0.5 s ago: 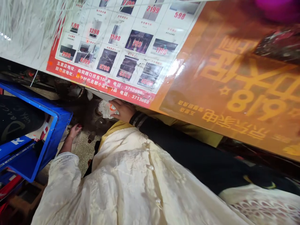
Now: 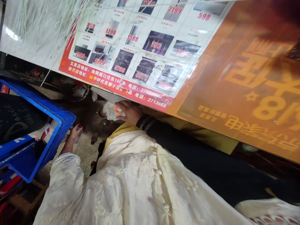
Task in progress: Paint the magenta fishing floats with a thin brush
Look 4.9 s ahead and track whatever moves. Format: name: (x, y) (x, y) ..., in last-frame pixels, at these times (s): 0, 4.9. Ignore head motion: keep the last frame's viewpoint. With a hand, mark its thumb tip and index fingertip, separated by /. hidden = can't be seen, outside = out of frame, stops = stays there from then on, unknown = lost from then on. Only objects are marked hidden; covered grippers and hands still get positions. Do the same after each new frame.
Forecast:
clear plastic cup of orange paint: (118, 110) (105, 120)
right hand: (117, 117)/(115, 104) (109, 127)/(101, 116)

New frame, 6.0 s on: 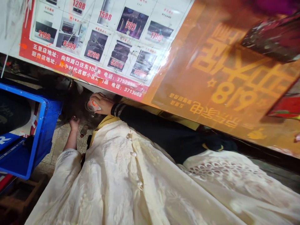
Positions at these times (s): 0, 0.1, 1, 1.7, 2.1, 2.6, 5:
clear plastic cup of orange paint: (93, 104) (92, 105) (91, 107) (91, 109) (92, 109) (92, 108) hidden
clear plastic bottle with red cap: (74, 119) (72, 121) (80, 135) (80, 137) (80, 137) (81, 136) hidden
left hand: (81, 116)/(78, 114) (78, 119)/(75, 115) (90, 123)/(89, 119) (90, 120)/(89, 122) (90, 120)/(89, 121) (90, 121)/(90, 120) (116, 120)/(118, 108)

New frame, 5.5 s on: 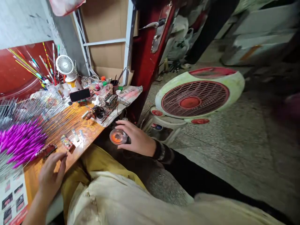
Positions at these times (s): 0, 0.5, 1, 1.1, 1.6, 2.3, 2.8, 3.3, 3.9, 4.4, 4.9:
clear plastic cup of orange paint: (119, 137) (147, 138) (139, 137) (138, 140) (133, 139) (120, 133) (121, 134) (119, 135) (118, 136) (117, 138) (118, 142)
thin orange-tipped paintbrush: hidden hidden hidden hidden hidden hidden hidden hidden (141, 137) (138, 142) (130, 147)
left hand: (65, 160)/(66, 155) (88, 89)/(85, 88) (98, 102)/(98, 101) (107, 128)/(110, 128) (134, 146)/(132, 136) (122, 137)/(118, 132) (123, 138)/(119, 132) (122, 139)/(118, 133) (121, 139)/(117, 133) (119, 141)/(117, 134) (121, 145)/(120, 138)
right hand: (117, 147)/(115, 129) (144, 140)/(147, 131) (137, 142)/(139, 132) (135, 144)/(138, 135) (129, 144)/(133, 135) (128, 139)/(127, 139) (137, 144)/(137, 144) unknown

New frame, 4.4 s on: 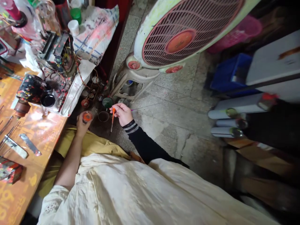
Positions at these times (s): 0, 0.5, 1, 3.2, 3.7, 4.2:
clear plastic cup of orange paint: (87, 117) (90, 122) (92, 121) hidden hidden (106, 85)
thin orange-tipped paintbrush: (112, 119) (104, 129) (106, 133) hidden hidden (99, 103)
left hand: (91, 120)/(86, 112) (94, 124)/(91, 117) (94, 125)/(91, 117) unknown
right hand: (114, 104)/(114, 107) (97, 119)/(96, 121) (102, 124)/(99, 124) unknown

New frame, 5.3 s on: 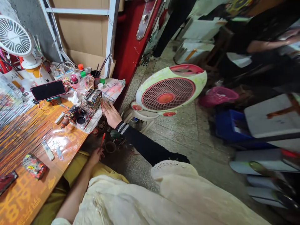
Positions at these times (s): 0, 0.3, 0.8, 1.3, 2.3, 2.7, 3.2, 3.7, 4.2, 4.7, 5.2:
thin orange-tipped paintbrush: (102, 143) (102, 143) (102, 144) (105, 148) outside (81, 173) (88, 181) outside outside outside outside
flat metal blade: (58, 150) (58, 150) (58, 150) (58, 150) (58, 150) (58, 150) (63, 168) outside outside outside outside
left hand: (103, 147)/(104, 151) (103, 148)/(103, 151) (103, 147)/(103, 151) (106, 158)/(110, 159) outside (70, 182)/(66, 172) (59, 187)/(61, 174) outside outside outside outside
right hand: (106, 113)/(100, 104) (108, 116)/(101, 108) (122, 100)/(105, 102) (109, 120)/(103, 108) outside (77, 175)/(77, 169) (84, 181)/(83, 174) outside outside outside outside

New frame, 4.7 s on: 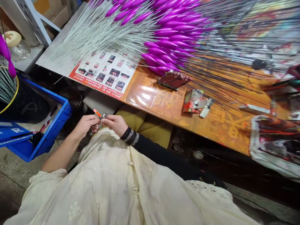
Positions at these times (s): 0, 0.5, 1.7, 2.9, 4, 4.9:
thin orange-tipped paintbrush: (99, 116) (86, 107) (76, 103) stops
flat metal blade: (103, 117) (90, 108) (81, 101) (82, 102) stops
left hand: (103, 119)/(99, 124) (88, 109)/(87, 114) (79, 102)/(78, 108) (80, 103)/(78, 108) (81, 104)/(79, 109) (82, 105)/(80, 110)
right hand: (100, 119)/(102, 124) (86, 109)/(91, 115) (78, 103)/(81, 110) (79, 105)/(81, 112) (78, 107)/(81, 107) (78, 105)/(84, 113)

